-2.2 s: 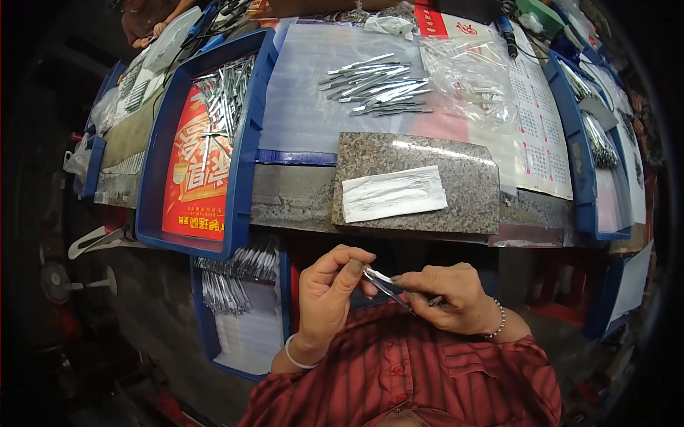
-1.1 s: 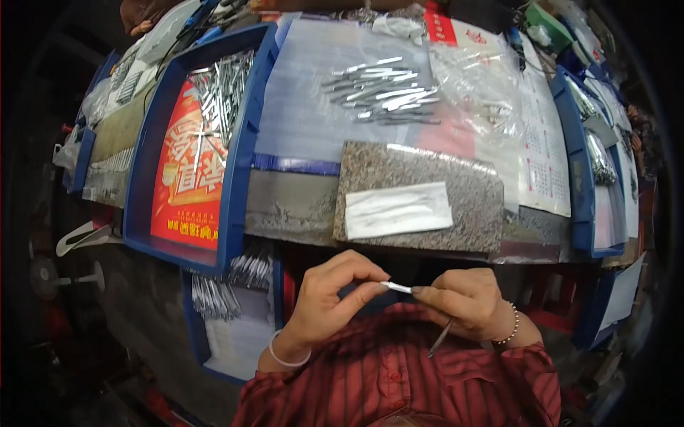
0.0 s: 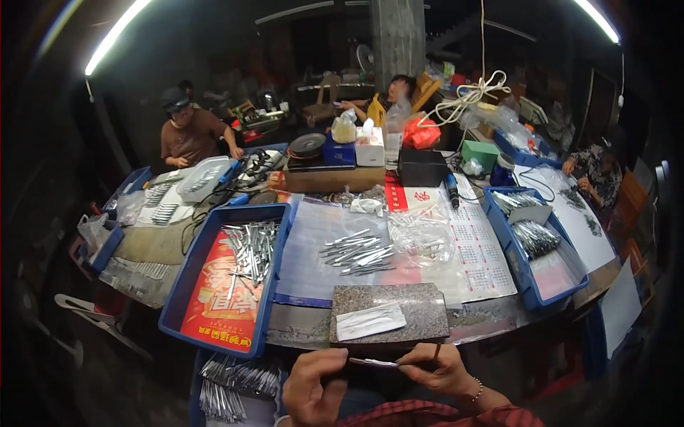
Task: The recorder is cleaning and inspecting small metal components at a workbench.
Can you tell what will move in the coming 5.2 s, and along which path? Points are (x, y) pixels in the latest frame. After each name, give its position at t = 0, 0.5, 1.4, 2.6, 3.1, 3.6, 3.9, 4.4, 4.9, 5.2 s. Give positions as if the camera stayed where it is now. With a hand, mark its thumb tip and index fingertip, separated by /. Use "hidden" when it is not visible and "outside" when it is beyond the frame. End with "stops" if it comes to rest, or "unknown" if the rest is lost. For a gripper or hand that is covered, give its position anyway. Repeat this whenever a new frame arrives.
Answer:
dark-handled screwdriver: (436, 355) (475, 408) outside (449, 318) (425, 303) (421, 325) (406, 323) (407, 326) (411, 312) (409, 308)
metal tweezers: (376, 363) (396, 418) outside (371, 323) (373, 328) (372, 326) (372, 330) (370, 329) (376, 321) (375, 325)
right hand: (400, 372)/(397, 364) (426, 425)/(424, 420) outside (468, 304)/(433, 312) (419, 300)/(408, 306) (402, 325)/(402, 320) (385, 321)/(385, 319) (385, 321)/(383, 322) (394, 307)/(389, 311) (396, 304)/(390, 309)

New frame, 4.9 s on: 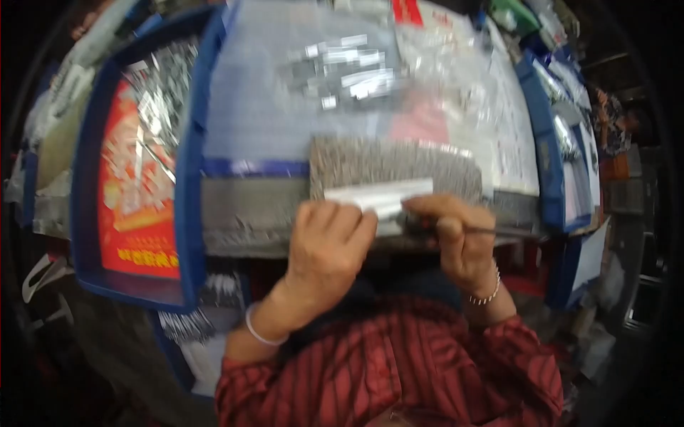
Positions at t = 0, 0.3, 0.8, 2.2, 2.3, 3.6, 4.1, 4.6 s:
dark-handled screwdriver: (462, 228) (474, 234) (447, 236) (466, 229) (466, 229) (475, 251) (465, 260) (456, 263)
metal tweezers: (387, 217) (384, 223) (363, 228) (362, 226) (362, 226) (394, 279) (389, 294) (375, 292)
left hand: (364, 238)/(369, 220) (365, 241)/(370, 222) (340, 245)/(343, 226) (338, 241)/(341, 226) (338, 240)/(340, 225) (345, 294)/(354, 291) (348, 312)/(354, 310) (337, 306)/(341, 304)
right hand: (437, 215)/(416, 209) (454, 223)/(423, 211) (394, 237)/(397, 226) (455, 218)/(413, 211) (459, 221)/(415, 212) (444, 267)/(433, 255) (423, 282)/(418, 274) (413, 280)/(408, 271)

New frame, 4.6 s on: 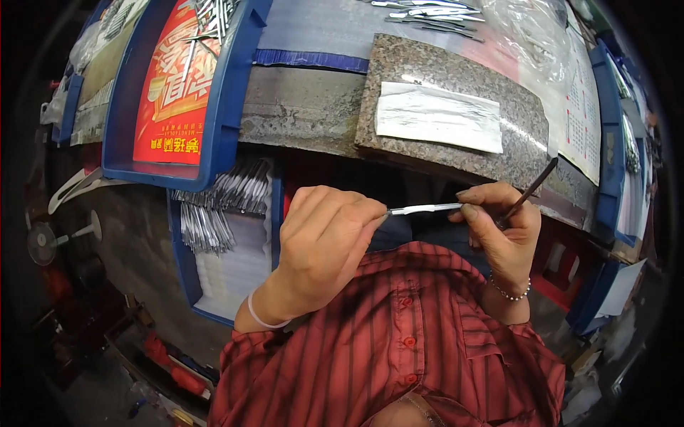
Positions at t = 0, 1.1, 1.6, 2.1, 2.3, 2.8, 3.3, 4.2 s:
dark-handled screwdriver: (519, 203) (434, 216) (384, 233) (388, 251) (400, 252) (486, 245) (562, 211) (547, 192)
metal tweezers: (420, 209) (292, 233) hidden hidden hidden hidden hidden hidden
left hand: (371, 215)/(377, 210) (268, 251)/(269, 247) (196, 239)/(192, 236) (201, 405)/(319, 412) outside unknown
right hand: (466, 209)/(463, 197) (396, 222)/(390, 215) (361, 242)/(357, 232) (373, 257)/(364, 245) (392, 259)/(385, 245) (468, 249)/(466, 227) (529, 201)/(528, 188) (521, 187)/(520, 170)

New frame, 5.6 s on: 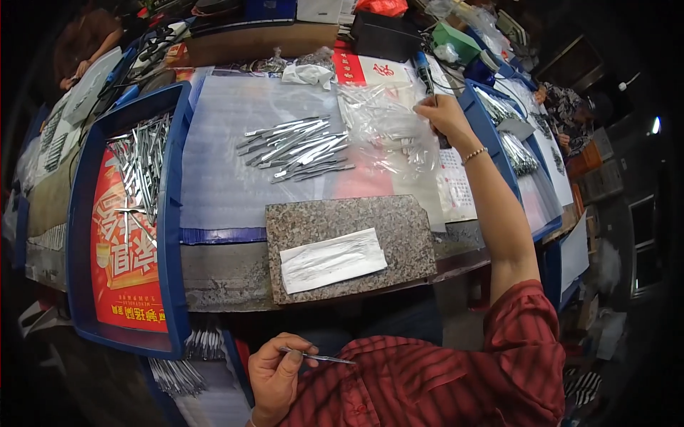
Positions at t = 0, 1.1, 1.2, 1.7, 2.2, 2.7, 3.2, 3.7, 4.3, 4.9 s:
dark-handled screwdriver: (434, 107) (410, 85) (427, 94) (383, 174) (384, 209) (385, 256) (432, 327) (410, 302) (406, 355) (397, 375)
metal tweezers: (321, 358) (342, 353) (343, 353) (349, 356) (345, 357) (356, 350) (368, 342) (378, 341) (360, 349) (352, 342)
clear plastic bag of small white parts: (389, 128) (370, 125) (377, 125) (386, 140) stops
left hand: (297, 350)/(303, 345) (321, 345)/(326, 340) (323, 345)/(328, 340) (328, 346)/(333, 343) (319, 342)/(325, 337) (321, 346)/(327, 333) (354, 348)/(355, 339) (357, 347)/(366, 341) (328, 335)/(348, 326) (335, 333)/(349, 326)
right hand: (415, 107)/(420, 110) (393, 86)/(396, 88) (409, 94)/(412, 95) (393, 175)/(391, 173) (369, 167)/(371, 156) (399, 264)/(398, 253) (401, 339)/(392, 335) (380, 342)/(375, 338) (381, 354)/(369, 342) (371, 356)/(364, 346)

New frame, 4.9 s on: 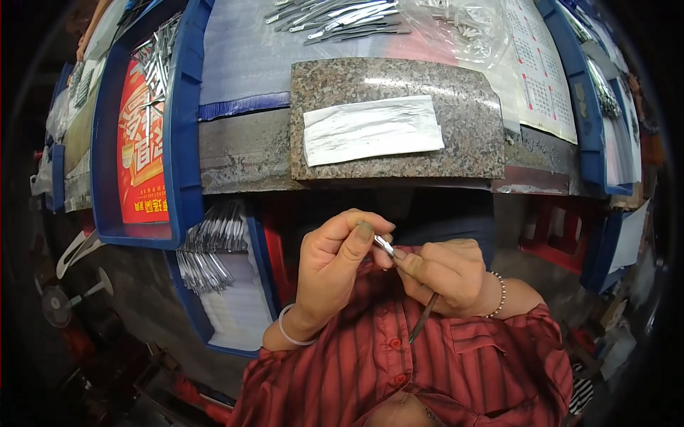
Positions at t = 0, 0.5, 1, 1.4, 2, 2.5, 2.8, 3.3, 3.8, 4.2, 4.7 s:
dark-handled screwdriver: (430, 305) (553, 232) (501, 177) (515, 111) (444, 162) (443, 113) (420, 144) (503, 126) (486, 380) (481, 393) (440, 408)
metal tweezers: (386, 247) (402, 176) (367, 152) (379, 147) (354, 150) (362, 149) (341, 156) (366, 147) (364, 149) (355, 152) (326, 180)
left hand: (364, 229)/(385, 224) (356, 186)/(355, 173) (345, 169)/(344, 148) (346, 168)/(348, 149) (323, 167)/(323, 150) (322, 170)/(324, 151) (322, 164)/(321, 148) (316, 161)/(314, 154) (315, 159)/(313, 152) (298, 166)/(299, 160) (283, 202)/(276, 197)
right hand: (405, 271)/(399, 255) (491, 213)/(467, 178) (450, 168)/(435, 146) (516, 110)/(462, 92) (351, 172)/(350, 138) (369, 113)/(370, 119) (343, 161)/(352, 140) (471, 116)/(446, 142) unknown

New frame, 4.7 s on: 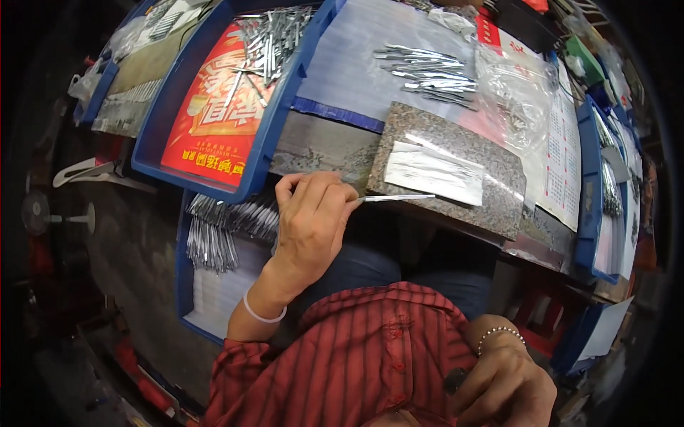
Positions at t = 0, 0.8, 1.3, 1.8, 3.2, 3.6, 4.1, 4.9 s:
dark-handled screwdriver: (465, 386) (389, 345) (387, 308) (458, 287) hidden (522, 269) (516, 186) (493, 103)
left hand: (349, 204)/(350, 196) (196, 266)/(195, 267) (180, 357)/(265, 325) unknown
right hand: outside (359, 373)/(347, 356) (369, 329)/(358, 327) (447, 299)/(428, 307) (455, 314)/(449, 298) (497, 292)/(485, 291) (489, 417)/(463, 420) (503, 115)/(503, 108)

